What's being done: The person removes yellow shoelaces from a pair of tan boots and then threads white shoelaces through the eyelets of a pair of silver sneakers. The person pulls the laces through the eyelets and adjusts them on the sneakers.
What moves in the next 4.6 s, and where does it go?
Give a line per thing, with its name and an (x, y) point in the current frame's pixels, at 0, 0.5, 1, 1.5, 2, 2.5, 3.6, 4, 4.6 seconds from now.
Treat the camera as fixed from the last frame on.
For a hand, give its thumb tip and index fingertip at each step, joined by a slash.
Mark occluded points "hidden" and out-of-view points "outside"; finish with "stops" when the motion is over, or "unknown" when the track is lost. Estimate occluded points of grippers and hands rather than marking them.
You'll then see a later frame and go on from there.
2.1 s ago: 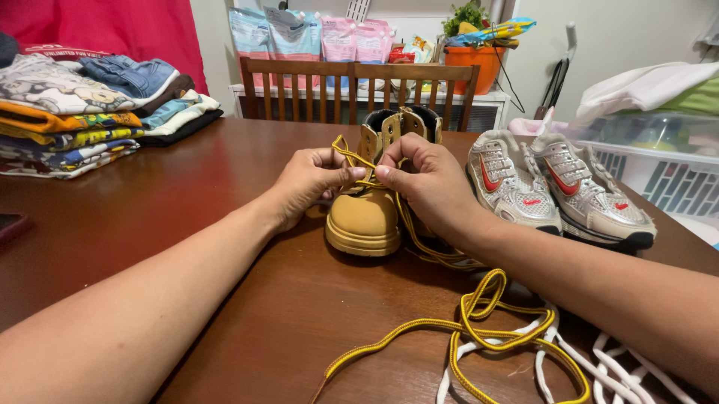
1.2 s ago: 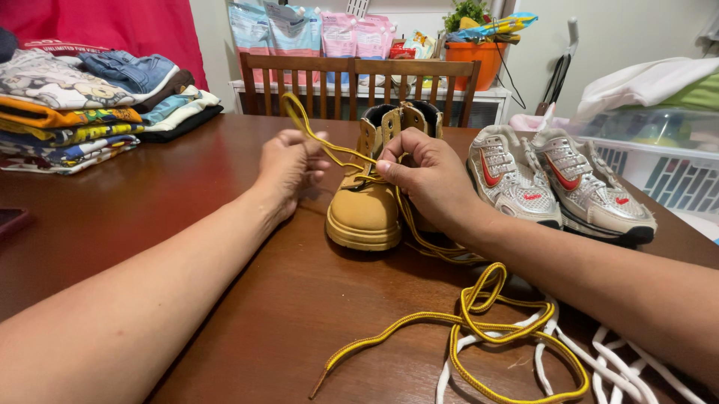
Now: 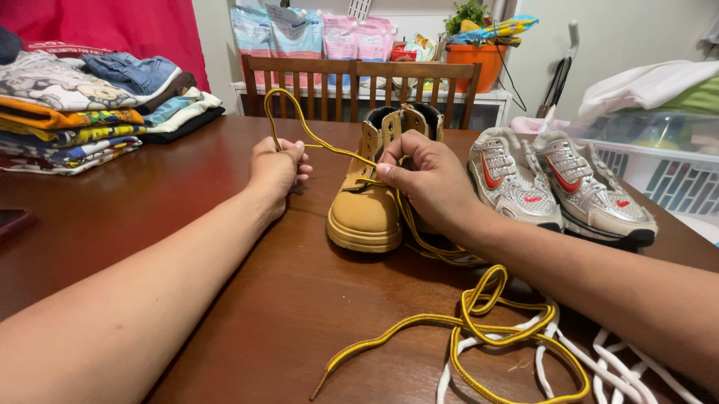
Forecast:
yellow shoelace: (365, 162) (385, 180) (391, 188) (394, 199) (396, 207) (401, 227) (412, 244) (428, 250) (416, 254)
left hand: (301, 142)/(297, 150) (321, 160)/(319, 131) (380, 158)/(386, 118) (387, 164)/(377, 130) (377, 156)/(378, 130) (375, 156)/(379, 129) (359, 139)/(379, 125) (355, 128)/(376, 126) (321, 98)/(372, 122)
right hand: (380, 168)/(388, 172) (407, 163)/(407, 147) (404, 185)/(398, 176) (410, 204)/(413, 206) (397, 176)/(406, 185) (409, 178)/(421, 190) (405, 182)/(413, 189) (461, 273)/(461, 268) (400, 188)/(411, 192)

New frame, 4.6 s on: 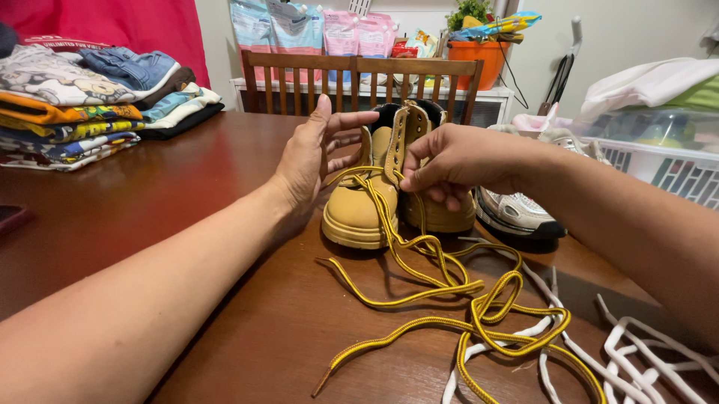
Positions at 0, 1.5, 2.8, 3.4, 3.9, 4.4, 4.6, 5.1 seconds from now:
yellow shoelace: (418, 252) (411, 270) (425, 265) (426, 263) (435, 284) (429, 290) stops
left hand: (321, 94)/(373, 118) (371, 164)/(372, 122) (378, 162)/(373, 123) stops
right hand: (401, 186)/(413, 190) (373, 188)/(373, 185) (430, 245)/(436, 253) (394, 222)/(415, 223) (474, 316)/(482, 312) (394, 226)/(412, 231) (447, 303)/(454, 304) (393, 230)/(409, 237)

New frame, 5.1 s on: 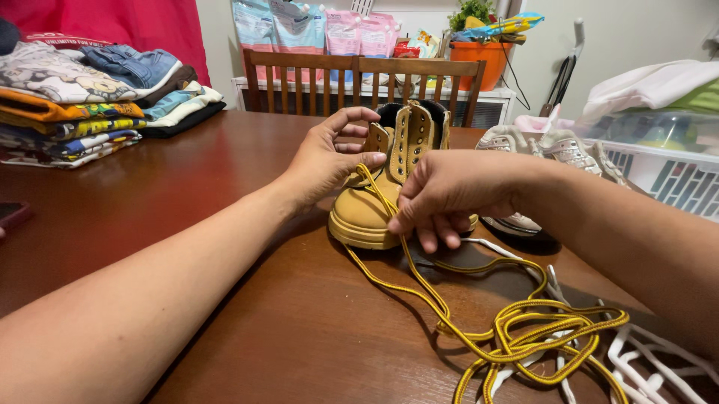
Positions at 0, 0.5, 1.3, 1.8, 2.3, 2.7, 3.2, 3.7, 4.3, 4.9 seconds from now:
yellow shoelace: (433, 290) (475, 286) (447, 273) (443, 273) (466, 272) (480, 260) (468, 263) stops
left hand: (382, 161)/(377, 121) (379, 160)/(376, 120) (376, 193)/(393, 118) (349, 161)/(364, 154) (347, 169)/(365, 146) (350, 151)/(363, 151) (350, 152)/(365, 153) (350, 145)/(367, 152) (355, 161)/(368, 150) (364, 185)/(368, 152)
right hand: (396, 228)/(412, 235) (470, 285)/(476, 285) (412, 170)/(411, 189) (410, 168)/(411, 187) (423, 213)/(423, 216) (438, 249)/(457, 257) (387, 207)/(416, 221) (392, 229)/(416, 240) (370, 201)/(401, 217) (389, 195)/(400, 193)

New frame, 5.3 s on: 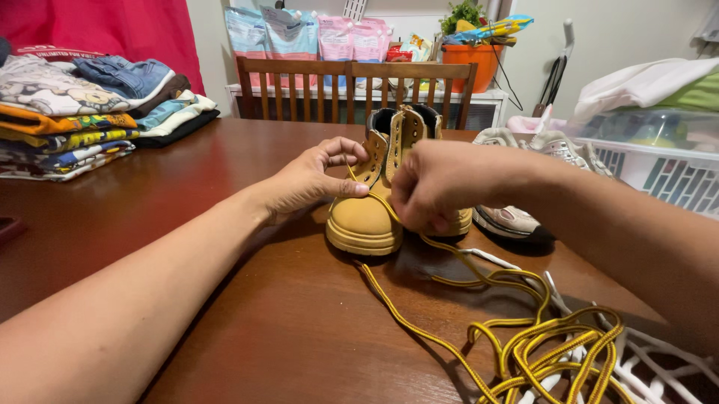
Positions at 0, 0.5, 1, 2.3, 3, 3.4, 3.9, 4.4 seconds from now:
yellow shoelace: (477, 275) (501, 299) (501, 299) (492, 286) stops
white shoelace: (559, 312) (559, 312) (559, 312) (532, 301) (532, 257) (519, 240) (535, 174) (529, 197)
white shoelace: (643, 367) (643, 367) (643, 367) (662, 391) (586, 350) stops
left hand: (362, 192)/(364, 158) (361, 188)/(361, 156) (363, 192)/(361, 159) (364, 193)/(361, 161) (509, 205)/(491, 197) (525, 223)/(513, 209) (466, 176)/(480, 171) (510, 206)/(529, 193)
right hand: (413, 227)/(417, 226) (489, 298)/(481, 299) (475, 267)/(442, 255) (618, 384)/(550, 313) (540, 233)/(536, 233) (546, 209)/(532, 207) (618, 171)/(610, 166) (574, 196)/(558, 188)

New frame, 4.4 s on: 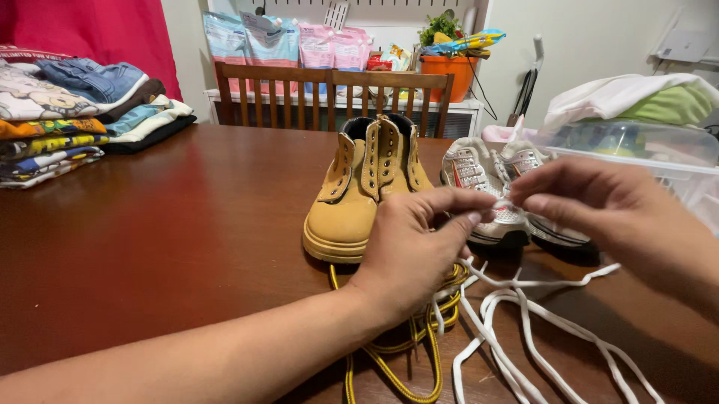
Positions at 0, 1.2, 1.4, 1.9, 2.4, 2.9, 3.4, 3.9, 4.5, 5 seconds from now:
white shoelace: (498, 208) (493, 245) (494, 223) (521, 241) (503, 257) (491, 275) (486, 277) stops
silver sneaker with red swoosh: (481, 183) (481, 183) (481, 183) (481, 183) (481, 183) (481, 183) (500, 194) (504, 203) (505, 210) (505, 211)
left hand: (478, 217)/(496, 204) (488, 229)/(503, 215) (480, 217)/(489, 207) (466, 218)/(471, 216) (492, 232)/(495, 227) (483, 211)/(478, 205) (466, 193)/(471, 188) (476, 205)/(478, 200) (480, 208)/(481, 205) (479, 199)/(498, 170)
right hand: (539, 206)/(525, 198) (501, 230)/(475, 224) (519, 211)/(505, 223) (526, 203)/(511, 191) (487, 258)/(474, 234) (499, 227)/(511, 198) (486, 254)/(500, 198) (487, 268)/(503, 205) (498, 276)/(499, 223) (512, 256)/(494, 218)

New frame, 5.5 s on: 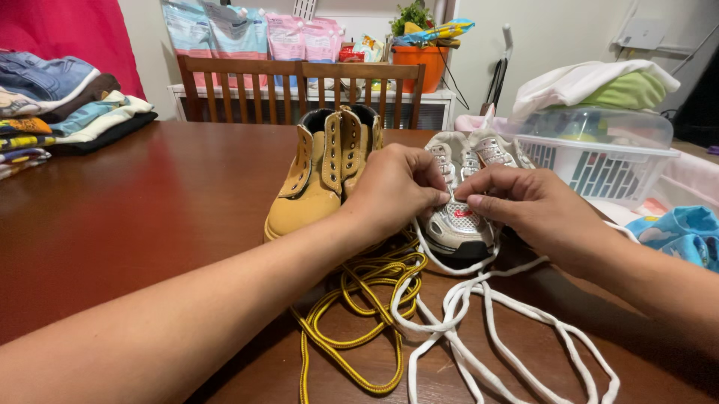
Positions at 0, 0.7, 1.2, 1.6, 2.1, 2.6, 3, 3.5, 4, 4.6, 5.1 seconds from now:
white shoelace: (443, 267) (443, 270) (443, 269) (444, 271) (445, 272) (448, 271) (449, 271) (450, 273) (452, 275) (453, 272) (453, 228)
silver sneaker with red swoosh: (456, 196) (458, 201) (462, 199) (463, 199) (463, 200) (466, 200) (465, 201) (467, 200) (470, 202) (472, 201) (467, 204)
left hand: (446, 197)/(440, 195) (438, 197)/(446, 191) (447, 194)/(443, 172) (450, 201)/(443, 183) (441, 200)/(446, 193) (447, 199)/(445, 192) (450, 200)/(452, 196) (452, 200)/(445, 199) (457, 205)/(450, 194) (455, 200)/(462, 179) (461, 185)/(454, 181)
right hand: (471, 203)/(456, 202) (471, 200)/(459, 194) (467, 198)/(452, 193) (465, 211)/(457, 199) (465, 207)/(457, 198) (467, 199)/(459, 187) (463, 210)/(457, 199) (472, 202)/(462, 210) (468, 201)/(458, 201) (468, 191)/(472, 189) (509, 123)/(501, 134)

